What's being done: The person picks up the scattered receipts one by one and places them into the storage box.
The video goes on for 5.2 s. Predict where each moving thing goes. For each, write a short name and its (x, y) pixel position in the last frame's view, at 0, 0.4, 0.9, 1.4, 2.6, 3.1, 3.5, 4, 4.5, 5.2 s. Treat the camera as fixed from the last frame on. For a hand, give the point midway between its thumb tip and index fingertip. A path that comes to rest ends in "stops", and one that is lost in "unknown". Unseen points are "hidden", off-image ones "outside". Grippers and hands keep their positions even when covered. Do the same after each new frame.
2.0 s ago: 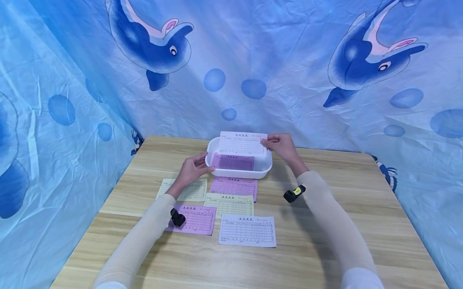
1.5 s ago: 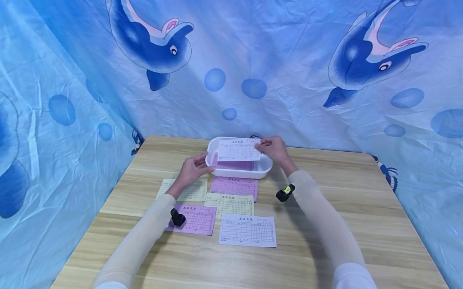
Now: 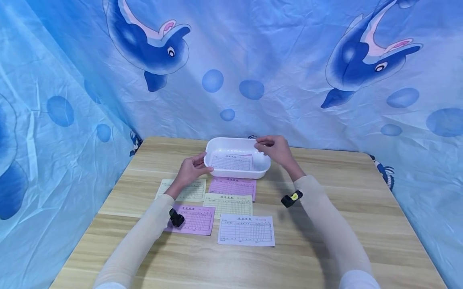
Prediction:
white receipt: (246, 230) (246, 230) (246, 230) (246, 230) (247, 229) (248, 229) (248, 227) (248, 223) (249, 208) (250, 179)
right hand: (251, 144) (259, 152) (265, 181) (268, 206) (265, 221) (264, 220) (264, 218) (266, 214) (269, 201) (272, 174)

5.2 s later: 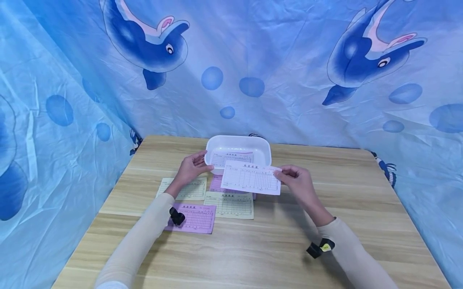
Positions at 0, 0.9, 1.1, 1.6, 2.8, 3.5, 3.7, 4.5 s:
white receipt: (251, 177) (250, 148) (248, 145) (240, 144) (231, 156) (232, 160) stops
right hand: (273, 172) (269, 143) (266, 139) (256, 137) (242, 148) (246, 141) (246, 140) (251, 172)

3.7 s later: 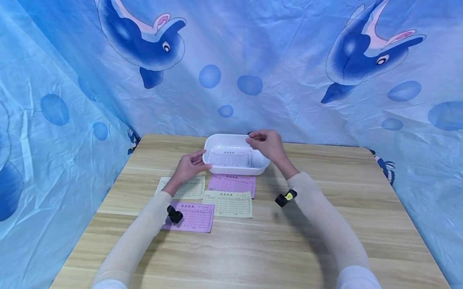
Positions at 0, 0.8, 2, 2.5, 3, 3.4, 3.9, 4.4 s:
yellow receipt: (227, 204) (227, 204) (227, 204) (228, 204) (231, 202) (234, 197) (237, 189) (242, 182)
right hand: (244, 139) (249, 171) (243, 195) (244, 198) (246, 195) (250, 188) (255, 181) (261, 173)

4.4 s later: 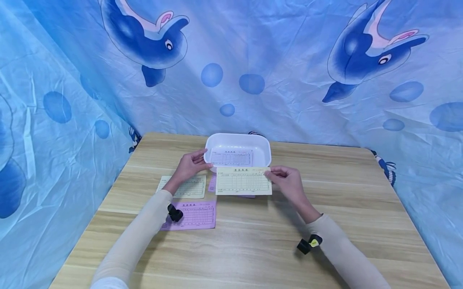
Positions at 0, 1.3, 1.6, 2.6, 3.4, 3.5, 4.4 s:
yellow receipt: (244, 181) (241, 144) (237, 143) (232, 153) (233, 157) stops
right hand: (263, 172) (260, 138) (254, 136) (244, 144) (247, 139) (246, 141) (222, 187)

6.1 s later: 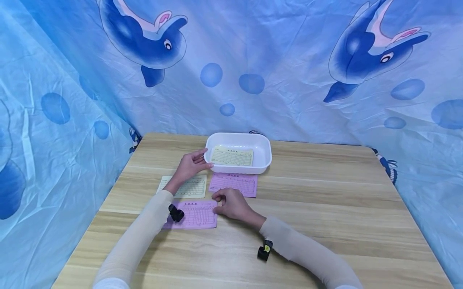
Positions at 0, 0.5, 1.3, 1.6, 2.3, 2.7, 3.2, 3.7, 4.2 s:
pink receipt: (190, 214) (191, 213) (192, 213) (197, 215) (207, 206) (218, 194) (228, 168) (234, 148) (235, 144)
right hand: (207, 207) (206, 208) (209, 208) (211, 205) (222, 192) (234, 182) (246, 162) (252, 143) (250, 138)

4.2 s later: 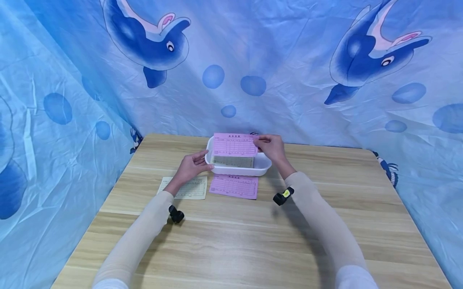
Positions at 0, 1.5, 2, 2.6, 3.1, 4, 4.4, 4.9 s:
pink receipt: (236, 145) (233, 159) stops
right hand: (251, 140) (248, 145) (254, 148) (260, 171) (256, 183) (251, 185) stops

